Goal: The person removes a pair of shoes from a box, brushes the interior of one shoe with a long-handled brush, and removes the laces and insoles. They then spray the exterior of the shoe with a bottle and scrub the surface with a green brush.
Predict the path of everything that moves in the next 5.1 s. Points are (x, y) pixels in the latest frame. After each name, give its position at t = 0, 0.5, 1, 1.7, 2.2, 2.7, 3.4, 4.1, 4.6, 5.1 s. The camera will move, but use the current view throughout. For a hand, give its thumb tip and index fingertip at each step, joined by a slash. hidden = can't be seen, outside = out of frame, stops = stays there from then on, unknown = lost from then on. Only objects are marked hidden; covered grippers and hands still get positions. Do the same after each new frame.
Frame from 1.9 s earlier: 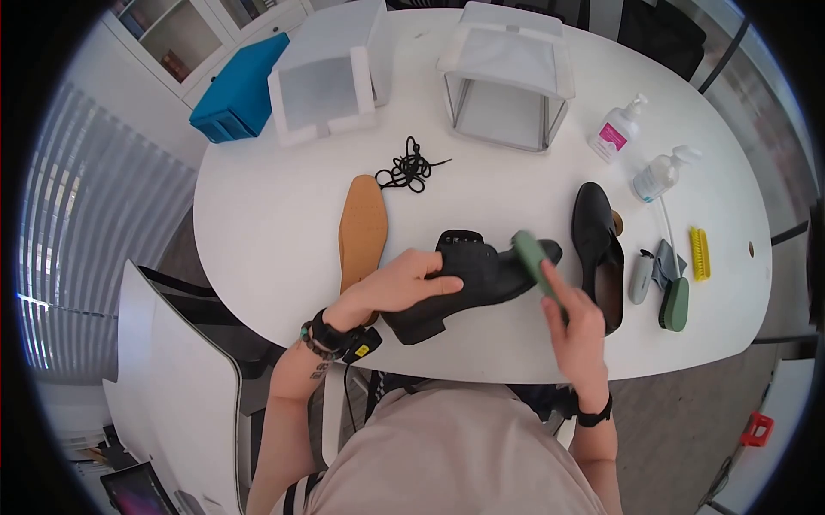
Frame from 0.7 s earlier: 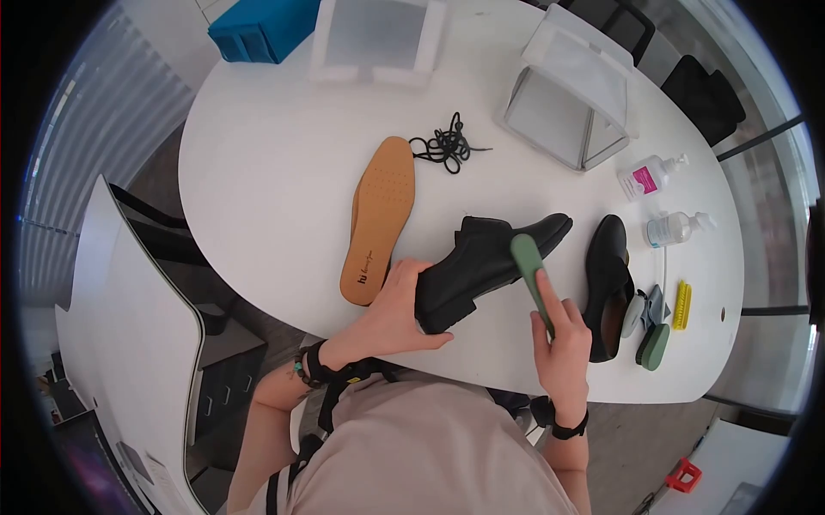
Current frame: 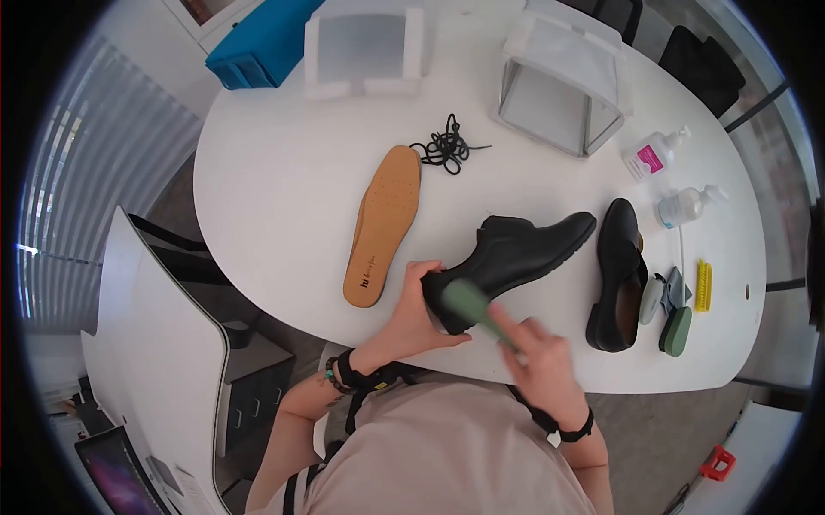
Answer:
black lace-up dress shoe: (505, 264) (510, 267) (502, 267) (516, 243) (521, 240) (524, 243) (518, 241) stops
green shoe brush: (480, 313) (490, 285) (497, 300) (487, 286) (507, 263) (478, 277) (486, 291) (493, 288) (551, 262) (508, 281)
left hand: (464, 336)/(443, 263) (465, 341)/(443, 264) (454, 325)/(450, 277) (445, 207)/(472, 227) (441, 210)/(479, 223) (439, 213)/(488, 225) stops
right hand: (508, 350)/(493, 306) (501, 328)/(496, 283) (513, 331)/(512, 289) (511, 315)/(511, 270) (510, 305)/(513, 257) (502, 317)/(497, 271) (501, 327)/(500, 285) (508, 326)/(515, 283) (539, 307)/(552, 266) (523, 316)/(529, 276)

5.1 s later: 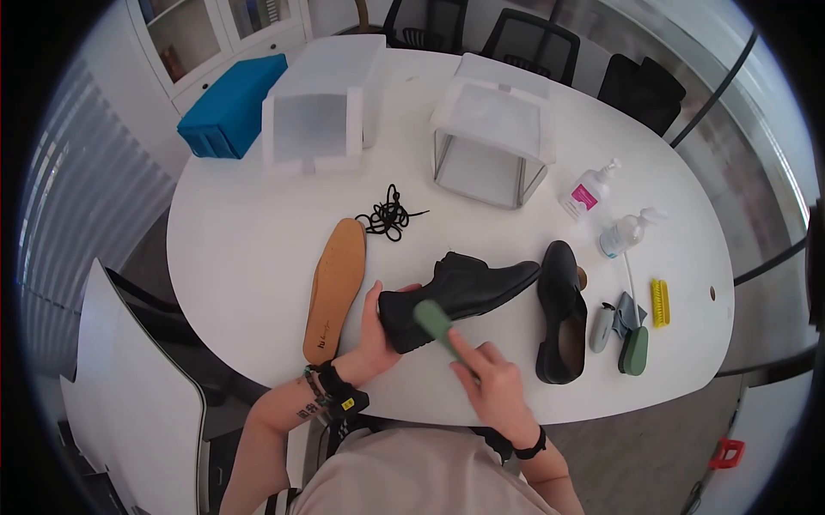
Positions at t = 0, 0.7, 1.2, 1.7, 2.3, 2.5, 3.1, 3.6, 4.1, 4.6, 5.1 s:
green shoe brush: (443, 333) (436, 330) (480, 305) (475, 310) (499, 293) (444, 326) (493, 303) (507, 300) (512, 302) (550, 294) (525, 301)
left hand: (377, 280)/(421, 286) (379, 282)/(424, 287) (377, 279)/(423, 283) (377, 278)/(422, 283) (378, 278)/(423, 284) (378, 279)/(422, 284) (379, 278)/(423, 283) (378, 277)/(422, 283) (396, 288)/(423, 286) stops
right hand: (462, 363)/(461, 327) (464, 356)/(464, 319) (480, 347)/(481, 309) (475, 350)/(477, 311) (493, 332)/(497, 294) (475, 348)/(472, 312) (498, 344)/(497, 308) (506, 337)/(509, 302) (526, 331)/(531, 295) (541, 325)/(551, 288) (530, 328)/(535, 292)

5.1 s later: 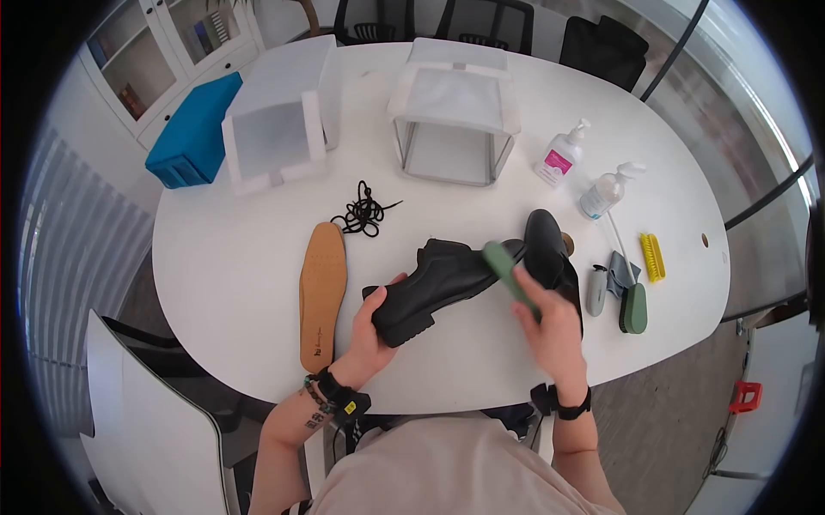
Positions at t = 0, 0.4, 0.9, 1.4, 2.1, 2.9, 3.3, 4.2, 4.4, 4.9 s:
green shoe brush: (511, 276) (530, 264) (471, 304) (476, 291) (453, 298) (424, 319) (413, 320) (402, 324) (433, 296) (396, 350)
left hand: (380, 286)/(406, 276) (376, 284)/(402, 274) (356, 278)/(406, 273) stops
right hand: (520, 303)/(519, 266) (527, 300)/(532, 260) (493, 326)/(488, 287) (482, 330)/(480, 289) (465, 338)/(459, 297) (447, 350)/(438, 309) (440, 348)/(428, 306) (425, 353)/(411, 316) (440, 340)/(434, 299) (421, 372)/(406, 337)

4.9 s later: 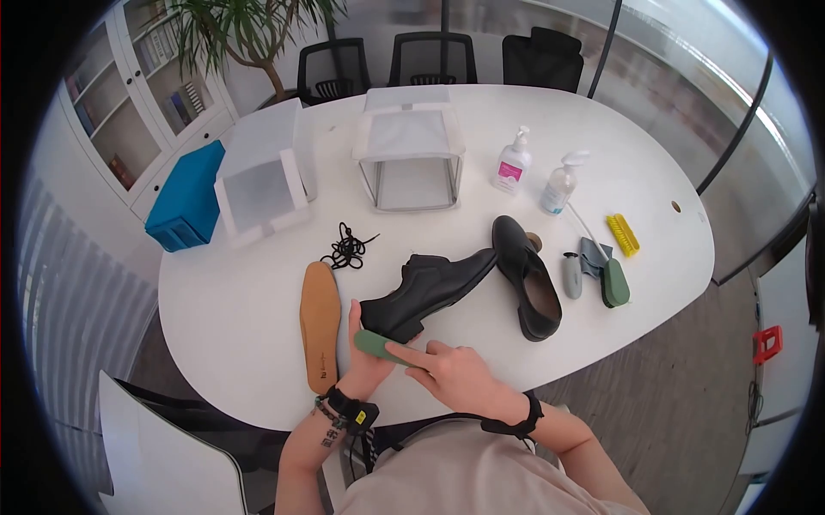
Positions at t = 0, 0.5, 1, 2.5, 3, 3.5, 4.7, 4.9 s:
green shoe brush: (389, 350) (404, 327) (404, 327) (471, 266) (467, 266) (486, 253) (465, 250) (439, 281)
right hand: (415, 368)/(395, 336) (429, 350)/(414, 317) (427, 354)/(410, 322) (484, 299)/(472, 269) (492, 285)/(480, 256) (493, 285)/(484, 253) (477, 283)/(469, 250) (470, 299)/(458, 265)

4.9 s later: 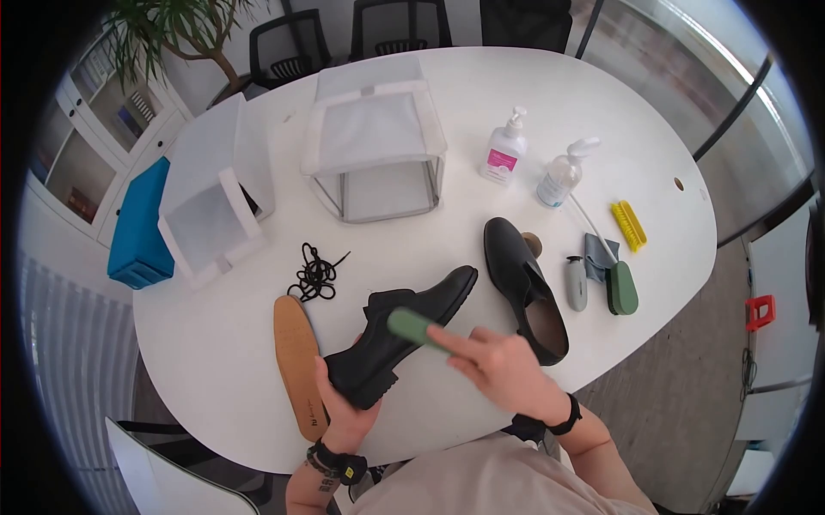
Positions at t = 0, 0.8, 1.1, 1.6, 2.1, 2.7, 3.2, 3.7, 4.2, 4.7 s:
green shoe brush: (424, 333) (467, 285) (470, 286) (461, 308) (490, 287) (481, 288) (436, 343) (420, 334) (369, 379) (353, 392)
left hand: (314, 356)/(363, 337) (308, 356)/(361, 336) (310, 356)/(362, 337) (312, 356)/(362, 335) (312, 353)/(361, 339) (313, 354)/(361, 339) (311, 353)/(360, 338) (312, 358)/(363, 334) (313, 357)/(363, 345) (343, 369)/(358, 337)
right hand: (463, 350)/(446, 313) (480, 323)/(472, 286) (485, 322)/(477, 284) (484, 339)/(475, 297) (496, 322)/(489, 283) (488, 327)/(482, 285) (471, 360)/(452, 325) (445, 374)/(422, 338) (409, 398)/(377, 367) (405, 402)/(357, 374)

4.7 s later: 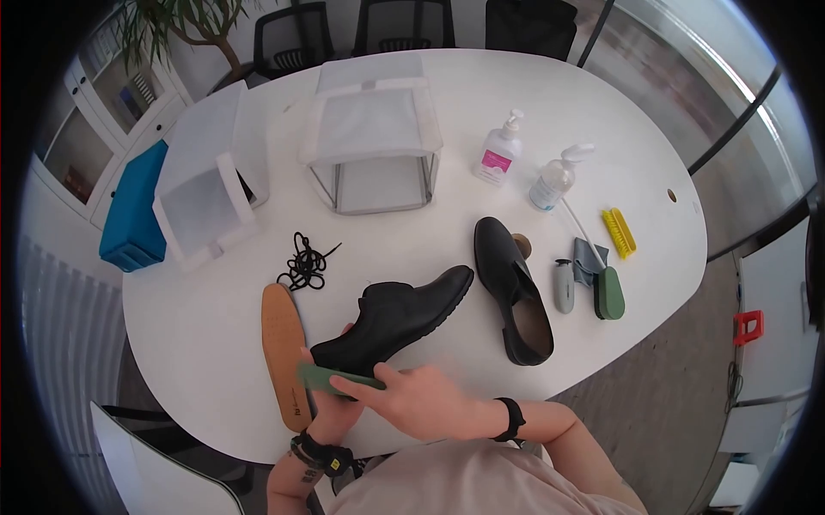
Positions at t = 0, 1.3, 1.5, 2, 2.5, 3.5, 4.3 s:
green shoe brush: (338, 381) (387, 357) (393, 355) (440, 309) (421, 333) (449, 302) (456, 293)
left hand: (329, 358)/(345, 328) (303, 344)/(349, 331) (303, 344)/(348, 332) (309, 352)/(343, 335) (316, 349)/(346, 334) stops
right hand: (389, 393)/(343, 363) (417, 388)/(395, 354) (426, 377)/(408, 341) (454, 348)/(443, 311) (451, 352)/(439, 316) (470, 330)/(463, 291) (465, 329)/(460, 288)

